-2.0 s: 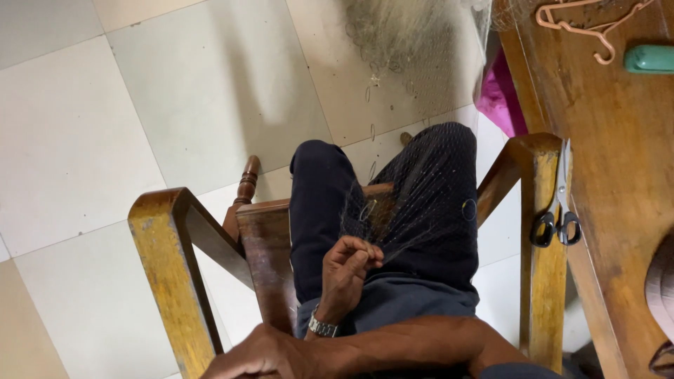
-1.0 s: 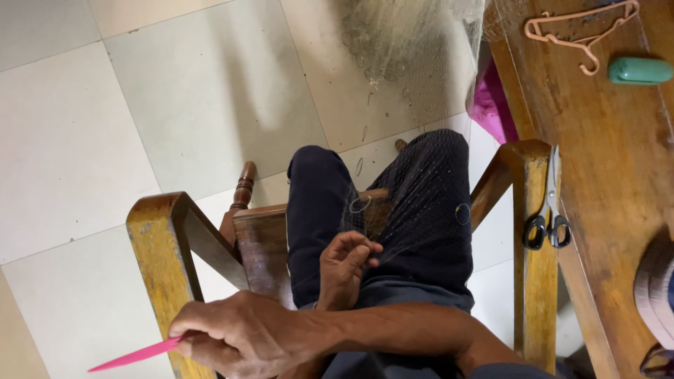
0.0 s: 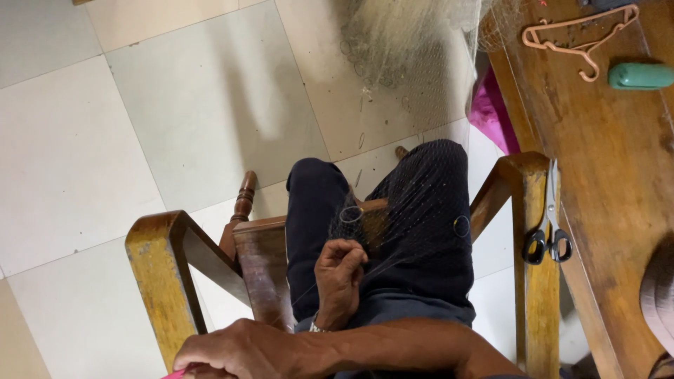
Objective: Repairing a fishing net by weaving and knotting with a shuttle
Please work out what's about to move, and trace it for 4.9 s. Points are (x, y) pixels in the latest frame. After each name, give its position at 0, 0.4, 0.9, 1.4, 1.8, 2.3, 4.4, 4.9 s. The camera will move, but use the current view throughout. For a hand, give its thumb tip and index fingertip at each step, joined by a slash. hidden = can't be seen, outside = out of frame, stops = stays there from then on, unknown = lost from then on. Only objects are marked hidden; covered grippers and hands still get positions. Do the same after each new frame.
pink netting shuttle: (176, 375) (263, 295) (334, 230) (386, 182) (388, 243) (379, 244) hidden hidden
left hand: (360, 251)/(351, 249) (358, 249)/(352, 249) (358, 244)/(347, 245) (364, 248)/(348, 244) (365, 248)/(351, 244) (370, 252)/(356, 245) (344, 245)/(338, 242) (357, 253)/(358, 240)
right hand: (185, 374)/(178, 375) outside outside (411, 180)/(395, 178) (410, 243)/(402, 236) (399, 247)/(392, 236) unknown

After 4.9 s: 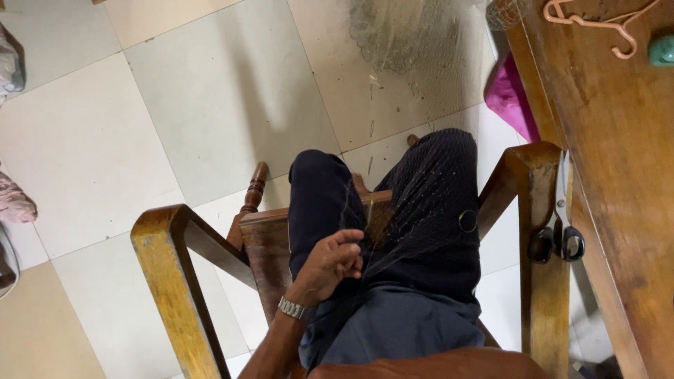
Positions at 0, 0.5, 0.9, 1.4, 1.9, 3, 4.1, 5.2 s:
pink netting shuttle: hidden hidden (382, 236) (386, 230) (388, 233) (378, 240) (374, 252) (346, 250)
translucent fishing net with rings: (411, 192) (401, 191) (399, 191) (401, 190) (402, 189) (399, 190) (394, 194) (400, 196)
left hand: (358, 249)/(361, 235) (339, 238)/(340, 247) (335, 242)/(337, 256) (344, 236)/(346, 253) (349, 249)/(346, 251) (337, 249)/(340, 257) (341, 254)/(351, 260) (350, 257)/(361, 258)

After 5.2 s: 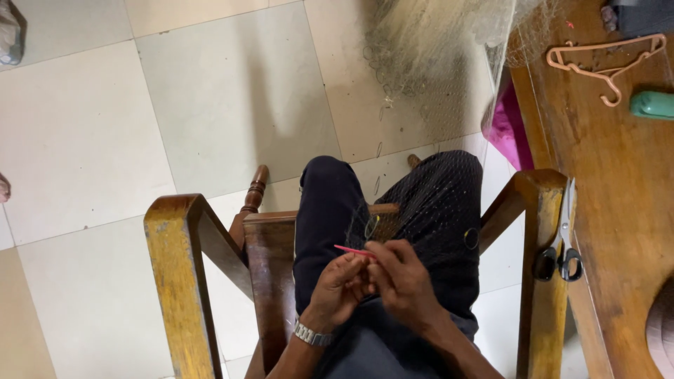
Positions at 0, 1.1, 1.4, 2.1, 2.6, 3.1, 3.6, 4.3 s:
pink netting shuttle: (360, 252) hidden hidden hidden hidden hidden (397, 264) (374, 257)
translucent fishing net with rings: (414, 204) (396, 208) (400, 209) (403, 211) (401, 209) (402, 209) (411, 207) (414, 206)
left hand: (360, 259)/(371, 262) (351, 267)/(347, 262) (355, 272)/(344, 265) (364, 271)/(346, 268) (359, 260)/(341, 266) (361, 264)/(343, 266) (375, 265)/(357, 262) (381, 265)/(362, 264)

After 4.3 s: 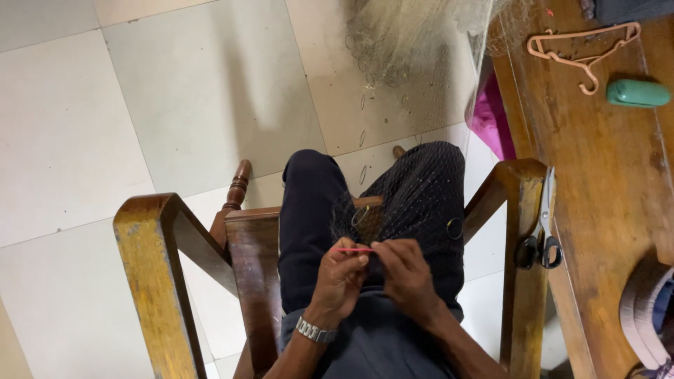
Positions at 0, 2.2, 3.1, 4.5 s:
pink netting shuttle: (361, 251) hidden hidden (382, 270)
translucent fishing net with rings: (400, 198) (383, 216) (388, 211) (392, 212)
left hand: (368, 259)/(349, 257) (351, 281)/(343, 276) (358, 277)/(351, 276) (359, 275)/(348, 274)
right hand: (384, 258)/(376, 247) outside outside (391, 273)/(386, 267)

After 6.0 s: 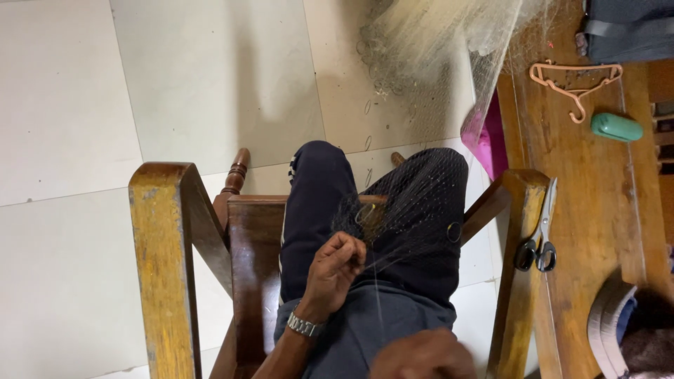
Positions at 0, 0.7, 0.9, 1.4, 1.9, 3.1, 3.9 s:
pink netting shuttle: hidden (586, 227) (577, 214) (554, 203) (475, 201) (406, 265) (395, 321)
left hand: (353, 245)/(353, 256) (347, 246)/(346, 256) (347, 240)/(346, 250) (342, 229)/(344, 232) (350, 238)/(351, 245) (347, 233)/(347, 236) (329, 240)/(327, 243)

